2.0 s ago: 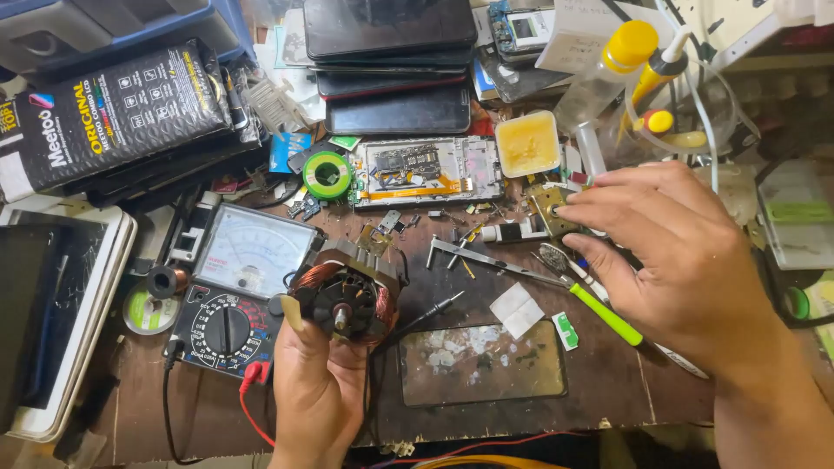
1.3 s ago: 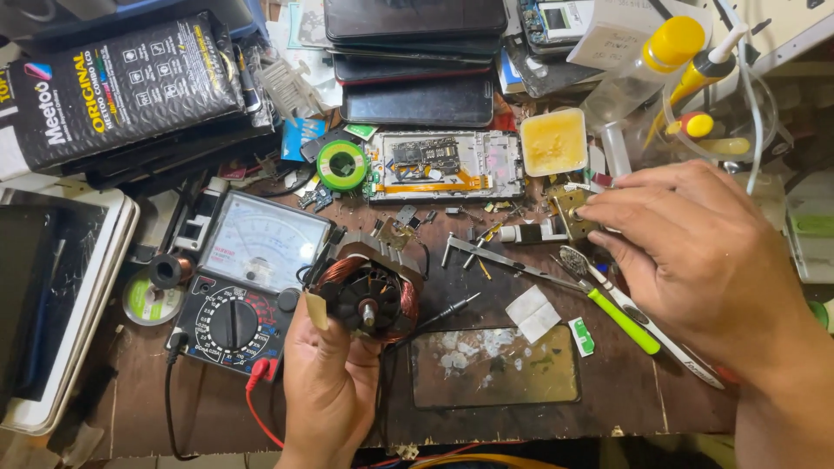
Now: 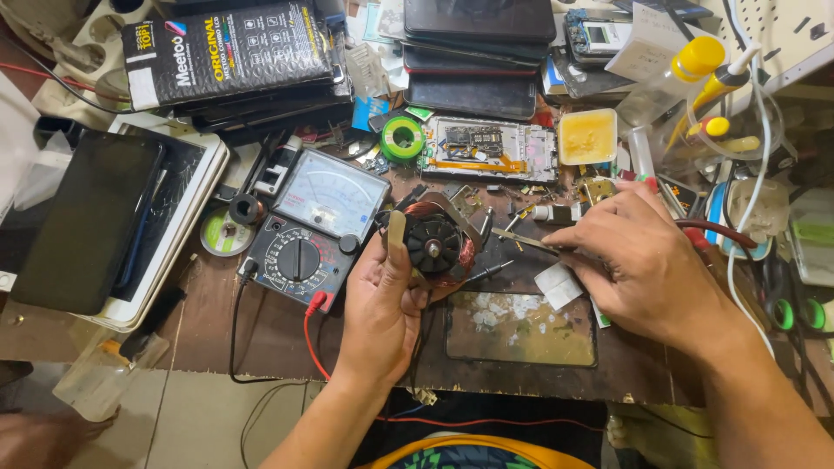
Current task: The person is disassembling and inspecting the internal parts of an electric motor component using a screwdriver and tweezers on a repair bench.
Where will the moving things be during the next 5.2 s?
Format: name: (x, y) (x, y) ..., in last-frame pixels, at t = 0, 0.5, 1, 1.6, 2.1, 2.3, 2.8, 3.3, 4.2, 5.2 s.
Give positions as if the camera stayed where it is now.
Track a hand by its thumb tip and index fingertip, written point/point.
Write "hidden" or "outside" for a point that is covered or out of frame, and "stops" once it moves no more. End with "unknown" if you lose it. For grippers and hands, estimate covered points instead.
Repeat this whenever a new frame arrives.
motor stator with copper coils: (437, 232) (438, 232) (433, 227) (435, 229) (462, 243) (509, 271) (526, 277) (479, 276) (452, 281) (599, 264)
motor rotor with black fan: (433, 245) (437, 243) (431, 240) (434, 241) (433, 238) (476, 254) (498, 278) (444, 270) (463, 290) (450, 271)
dark metal tweezers: (532, 242) (531, 254) (532, 252) (534, 253) hidden hidden hidden hidden hidden (512, 252)
left hand: (396, 239)/(421, 212) (400, 241)/(424, 215) (396, 245)/(424, 215) (398, 244)/(421, 207) (479, 289)/(423, 221) (499, 325)/(453, 241) (511, 353)/(445, 268) (414, 244)/(450, 233) (409, 257)/(449, 244) (394, 245)/(431, 241)
right hand: (565, 257)/(549, 243) (566, 262)/(555, 252) (566, 266)/(557, 253) (564, 271)/(560, 253) (470, 303)/(504, 219) (479, 319)/(524, 223) (497, 341)/(555, 235) (504, 301)/(486, 227) (445, 328)/(471, 224) (622, 317)/(591, 218)

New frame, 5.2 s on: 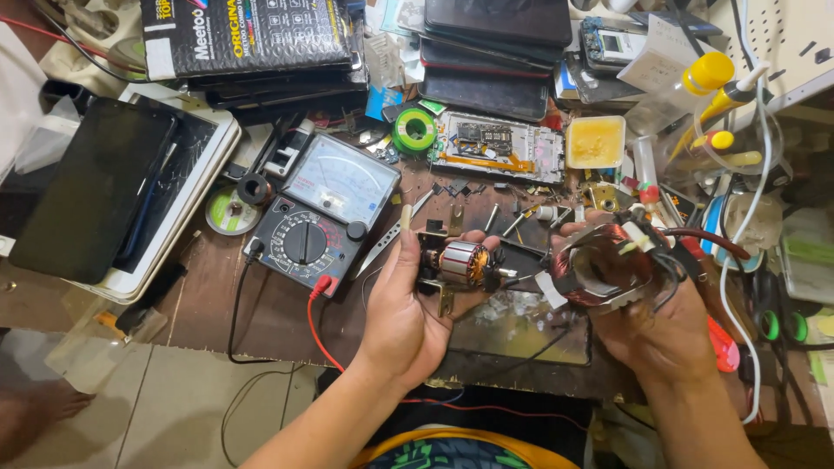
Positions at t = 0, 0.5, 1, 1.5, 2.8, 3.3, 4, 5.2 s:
motor stator with copper coils: (606, 264) (599, 267) (594, 263) (586, 266) (536, 273) (510, 281) (492, 275) (513, 262)
motor rotor with black fan: (459, 263) (462, 266) (464, 265) (468, 266) (469, 266) (464, 267) (449, 269) (477, 259)
left hand: (405, 234)/(441, 233) (406, 235)/(443, 228) (406, 236)/(438, 228) (413, 234)/(441, 221) (415, 235)/(448, 238) (418, 232)/(468, 229) (420, 235)/(444, 209) (452, 238)/(480, 214)
right hand: (628, 315)/(599, 220) (633, 303)/(601, 229) (617, 306)/(607, 230) (581, 308)/(612, 222) (534, 305)/(556, 233) (528, 314)/(534, 245) (493, 310)/(511, 234) (511, 302)/(540, 222)

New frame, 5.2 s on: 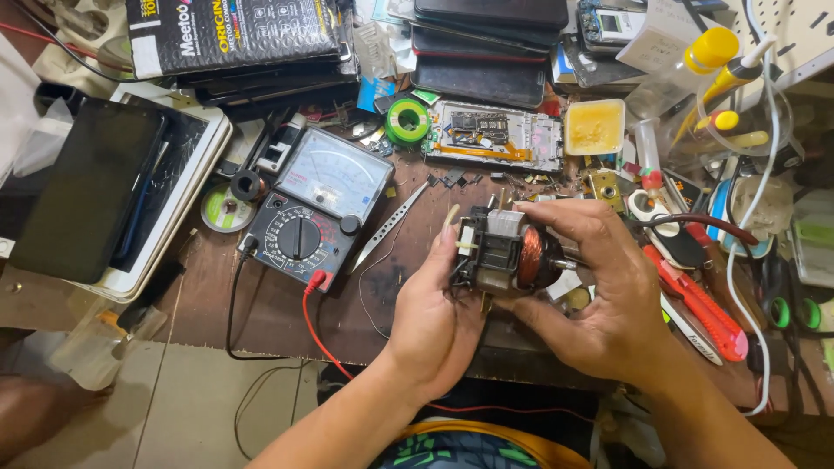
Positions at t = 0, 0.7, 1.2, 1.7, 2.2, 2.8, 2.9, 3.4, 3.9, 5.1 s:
motor stator with copper coils: (506, 253) (560, 239) (572, 258) (565, 262) (508, 259) (467, 246) (481, 250) (475, 246) (474, 249) (486, 252)
motor rotor with black fan: (469, 250) (512, 237) (522, 243) (512, 262) (542, 279) (467, 257) (484, 261) (475, 257) (476, 257) (490, 261)
brass motor end bracket: (606, 189) (606, 189) (606, 189) (606, 189) (606, 189) (606, 189) (606, 189) (608, 195) (612, 194) (549, 273)
left hand: (445, 230)/(474, 204) (505, 240)/(497, 201) (533, 255)/(512, 211) (491, 271)/(469, 213) (407, 244)/(476, 219) (448, 243)/(473, 232) (467, 254)/(482, 234) (449, 252)/(473, 226) (449, 250)/(473, 230) (448, 246)/(463, 215)
right hand: (502, 293)/(530, 211) (547, 291)/(564, 203) (561, 304)/(576, 211) (542, 320)/(572, 218) (514, 282)/(549, 215) (553, 266)/(586, 181) (602, 207)/(622, 151) (615, 224)/(603, 169) (617, 223)/(607, 170) (541, 318)/(596, 233)

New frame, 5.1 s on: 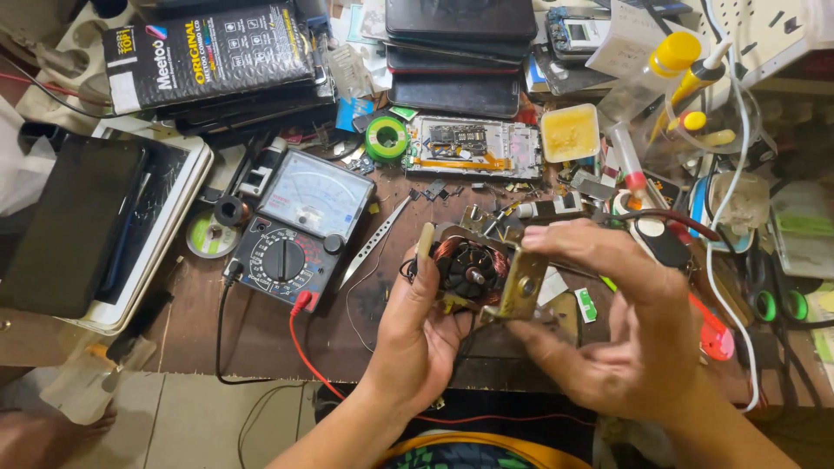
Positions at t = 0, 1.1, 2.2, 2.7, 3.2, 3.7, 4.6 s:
motor stator with copper coils: (467, 263) (454, 263) (451, 262) (441, 261) (495, 326) (527, 327) (392, 239)
motor rotor with black fan: (470, 272) (468, 272) (466, 268) (456, 270) (473, 280) (495, 317) (409, 258)
brass motor end bracket: (523, 283) (483, 277) (473, 269) (460, 269) hidden hidden (423, 253)
left hand: (427, 260)/(443, 228) (439, 260)/(448, 232) (430, 251)/(446, 216) (478, 283)/(478, 247) (531, 352)/(458, 253) (517, 318)/(518, 307) (459, 269)/(408, 222)
right hand: (517, 328)/(561, 243) (476, 297)/(481, 243) (458, 295)/(478, 238) (479, 326)/(484, 240) (591, 300)/(569, 234) (568, 329)/(554, 268) (532, 221)/(512, 219)

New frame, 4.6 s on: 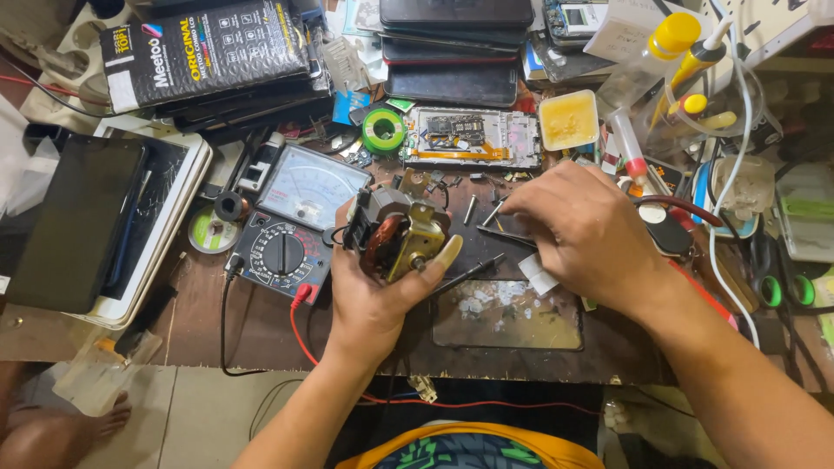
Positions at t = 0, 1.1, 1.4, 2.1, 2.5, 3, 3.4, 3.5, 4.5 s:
motor stator with copper coils: (388, 232) (406, 230) (416, 238) (442, 274) (440, 274) (427, 256) (416, 243) stops
motor rotor with black fan: (405, 250) (422, 248) (435, 257) (421, 249) (419, 249) (441, 285) (427, 264) (430, 268) (434, 269)
brass motor end bracket: (420, 245) (433, 245) (449, 257) (469, 311) (465, 313) (453, 292) (435, 260) (438, 263) (440, 267)
long metal screw: (493, 215) (471, 221) (464, 225) (498, 265) (499, 256) (467, 244) (452, 233) stops
left hand: (456, 261)/(404, 215) (463, 261)/(430, 212) (472, 274)/(413, 210) (490, 315)/(423, 205) (488, 315)/(428, 207) (472, 308)/(424, 206) (461, 281)/(445, 233) (460, 283)/(440, 226) (468, 283)/(455, 221)
right hand: (530, 212)/(510, 210) (493, 233)/(523, 190) (482, 239)/(506, 199) (486, 282)/(529, 228) (486, 277)/(530, 228) (469, 252)/(484, 236) (490, 242)/(479, 241) (486, 245)/(475, 246) (491, 258)/(473, 250)

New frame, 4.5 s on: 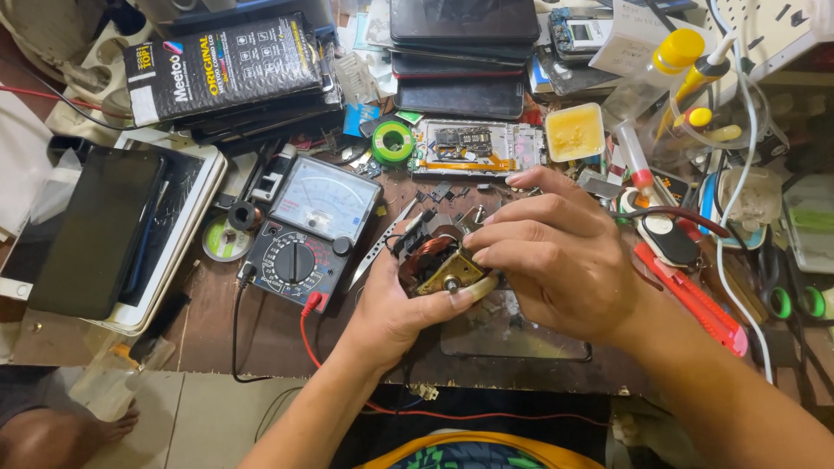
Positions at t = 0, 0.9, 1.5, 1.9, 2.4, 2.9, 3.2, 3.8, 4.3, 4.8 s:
motor stator with copper coils: (433, 253) (432, 247) (438, 256) (441, 256) (416, 233) (418, 232) (414, 233) (414, 232) (412, 227) (405, 230)
motor rotor with black fan: (444, 275) (440, 276) (445, 284) (450, 284) (413, 251) (419, 250) (423, 239) (434, 236) stops
brass motor end bracket: (451, 274) (444, 274) (447, 281) (454, 280) (418, 244) (425, 240) (425, 232) (437, 233) (444, 223) (438, 225)
long metal screw: (465, 245) (493, 233) (508, 238) (518, 241) hidden hidden hidden hidden hidden hidden
long metal screw: (480, 217) (480, 217) (480, 217) (480, 217) (480, 217) (474, 219) (468, 231) (451, 269) (415, 263) (405, 270)
left hand: (478, 289)/(465, 229) (476, 289)/(472, 240) (483, 296)/(469, 246) (490, 298)/(479, 254) (436, 265)/(438, 219) (424, 258)/(431, 211) (409, 255)/(431, 202) (409, 223)/(436, 195) (417, 215)/(432, 197) (411, 218)/(431, 205)
right hand: (502, 265)/(484, 257) (540, 269)/(502, 263) (556, 262)/(521, 261) (566, 280)/(520, 270) (634, 194)/(656, 181) (491, 208)/(476, 205) (495, 195)/(479, 216) (477, 283)/(471, 273) (445, 278)/(429, 274) (441, 300)/(414, 293)

